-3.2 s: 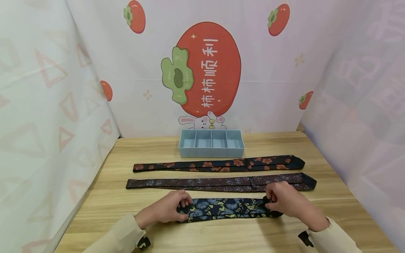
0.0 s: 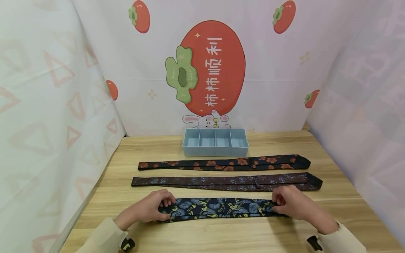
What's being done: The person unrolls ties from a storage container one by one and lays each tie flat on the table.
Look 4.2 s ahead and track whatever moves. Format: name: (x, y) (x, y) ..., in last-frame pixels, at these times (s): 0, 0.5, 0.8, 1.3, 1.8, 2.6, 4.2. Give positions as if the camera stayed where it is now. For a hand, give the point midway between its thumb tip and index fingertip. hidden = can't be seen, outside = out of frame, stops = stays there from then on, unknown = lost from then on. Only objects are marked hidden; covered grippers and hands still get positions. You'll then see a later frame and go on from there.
navy tie with blue and yellow pattern: (228, 208) (230, 207) (235, 208) (234, 208) (235, 208) (240, 208) (242, 208)
left hand: (173, 211) (173, 211) (173, 212) (171, 212) (169, 212) (168, 211) (164, 212)
right hand: (275, 210) (291, 208) (305, 204) (293, 208) (299, 206) (317, 200) (325, 196)

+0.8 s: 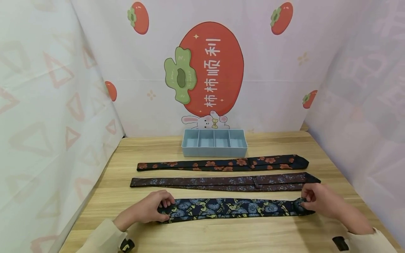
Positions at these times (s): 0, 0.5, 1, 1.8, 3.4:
left hand: (173, 212) (171, 213) (168, 213) (167, 212) (164, 213)
right hand: (304, 204) (292, 208) (298, 206) (315, 200) (324, 196)

